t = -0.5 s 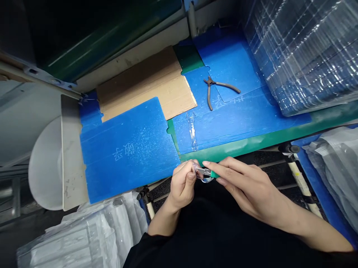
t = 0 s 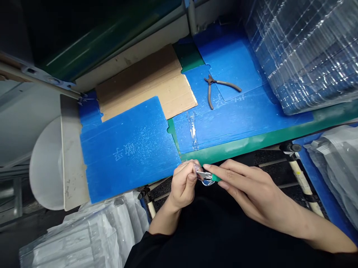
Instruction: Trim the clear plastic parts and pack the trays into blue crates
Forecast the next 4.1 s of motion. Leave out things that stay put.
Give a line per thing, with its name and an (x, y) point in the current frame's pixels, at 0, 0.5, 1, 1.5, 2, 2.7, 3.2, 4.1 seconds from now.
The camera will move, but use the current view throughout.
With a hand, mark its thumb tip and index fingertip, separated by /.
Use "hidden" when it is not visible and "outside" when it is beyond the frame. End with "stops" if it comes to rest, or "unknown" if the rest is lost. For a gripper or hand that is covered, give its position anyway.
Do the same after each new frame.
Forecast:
green utility knife: (214, 178) (213, 175) (217, 154) (240, 171) (255, 157) (231, 173) (231, 173) (263, 167)
clear plastic part: (201, 175) (200, 173) (197, 162) (189, 146) (206, 145) (184, 160) (182, 162) hidden
left hand: (194, 175)/(201, 183) (193, 174)/(200, 180) (192, 163)/(202, 168) (185, 135)/(181, 121) (206, 164)/(183, 149) (206, 171)/(203, 165) (208, 174)/(203, 169) (266, 219)/(260, 213)
right hand: (222, 182)/(202, 166) (220, 181)/(201, 164) (219, 158)/(210, 150) (218, 166)/(213, 171) (227, 151)/(226, 150) (230, 177)/(225, 174) (231, 178)/(226, 176) (248, 175)/(259, 172)

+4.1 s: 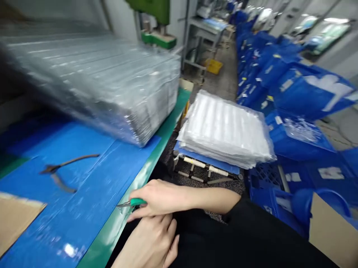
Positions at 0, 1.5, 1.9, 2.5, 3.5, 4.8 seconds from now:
green utility knife: (136, 202) (229, 98) (233, 102) hidden outside (53, 257)
clear plastic part: (69, 250) hidden hidden hidden outside (104, 262)
right hand: (125, 224)/(138, 208) (224, 105)/(226, 106) (224, 105)/(227, 106) unknown

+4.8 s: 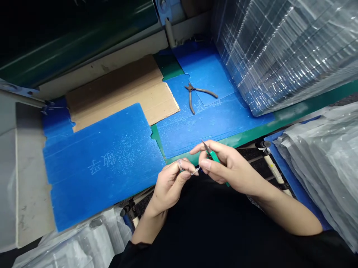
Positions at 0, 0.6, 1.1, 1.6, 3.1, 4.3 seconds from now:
green utility knife: (215, 158) (207, 162) (204, 176) (202, 175) (221, 153) hidden
clear plastic part: (189, 170) (187, 176) (191, 177) (188, 175) (172, 149) (123, 203)
left hand: (189, 172)/(195, 174) (179, 175)/(194, 180) (183, 178)/(195, 183) (181, 174)/(194, 183) (160, 151)/(135, 134) (87, 230)/(69, 198)
right hand: (198, 161)/(193, 157) (209, 166)/(198, 158) (212, 177)/(194, 163) (210, 177)/(194, 163) (203, 154)/(203, 157) (166, 206)/(169, 199)

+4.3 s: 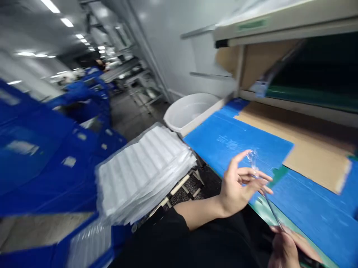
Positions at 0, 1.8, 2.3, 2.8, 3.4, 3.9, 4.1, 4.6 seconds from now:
dark cutting pliers: outside outside outside outside (322, 242) (310, 239) (308, 236) (307, 233)
clear plastic part: hidden hidden outside (353, 131) (319, 190) (309, 199) (306, 197) (308, 199)
clear zigzag plastic runner: hidden hidden outside outside (351, 212) (338, 222) (334, 219) (334, 222)

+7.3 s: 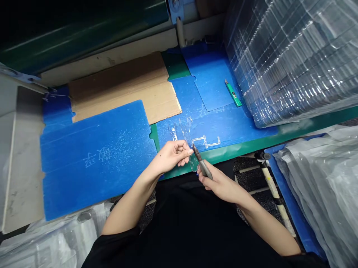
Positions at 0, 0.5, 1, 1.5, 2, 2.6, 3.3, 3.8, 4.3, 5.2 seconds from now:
green utility knife: (233, 94) (233, 94) (233, 94) (233, 94) (233, 94) (223, 112) (203, 146) (191, 167) (190, 171) (202, 153)
dark cutting pliers: (202, 163) (206, 164) (210, 156) (223, 161) (213, 127) (204, 95) stops
clear plastic part: (174, 136) (174, 136) (174, 136) (174, 136) (174, 136) (175, 141) (156, 161) (142, 175) (141, 174) (165, 183)
clear plastic part: (189, 143) (194, 145) (198, 139) (195, 136) stops
clear zigzag plastic runner: (205, 141) (210, 141) (196, 123) (183, 111) outside hidden hidden hidden hidden hidden
left hand: (197, 152)/(188, 157) (202, 151)/(191, 157) (209, 142)/(195, 148) (188, 117)/(184, 111) outside (177, 135)/(172, 141) (160, 164)/(164, 160) (163, 173)/(165, 172) (164, 174)/(165, 173) (171, 185)/(177, 184)
right hand: (199, 177)/(199, 176) (202, 177)/(205, 176) (206, 165)/(209, 165) (217, 171)/(219, 172) unknown

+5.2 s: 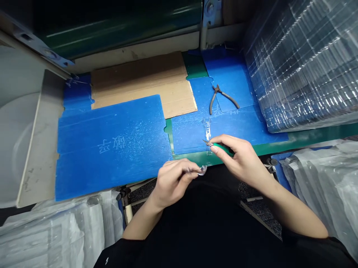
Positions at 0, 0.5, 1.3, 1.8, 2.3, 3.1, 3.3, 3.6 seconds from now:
green utility knife: (220, 148) (223, 153) (224, 135) (224, 137) (217, 157) (206, 176) stops
clear plastic part: (192, 170) (198, 167) (212, 178) (207, 176) (199, 173) (192, 178) stops
left hand: (195, 173)/(199, 173) (194, 160)/(202, 166) (212, 162)/(224, 151) (209, 161)/(221, 155) (194, 169)/(205, 178) (190, 172)/(198, 186) (189, 174)/(199, 188) (187, 174)/(196, 185)
right hand: (210, 147)/(207, 145) (203, 158)/(202, 156) (213, 140)/(217, 146) (210, 143)/(214, 149) (222, 162)/(211, 157) (217, 179)/(203, 162) (217, 178)/(204, 162) (214, 178)/(200, 163)

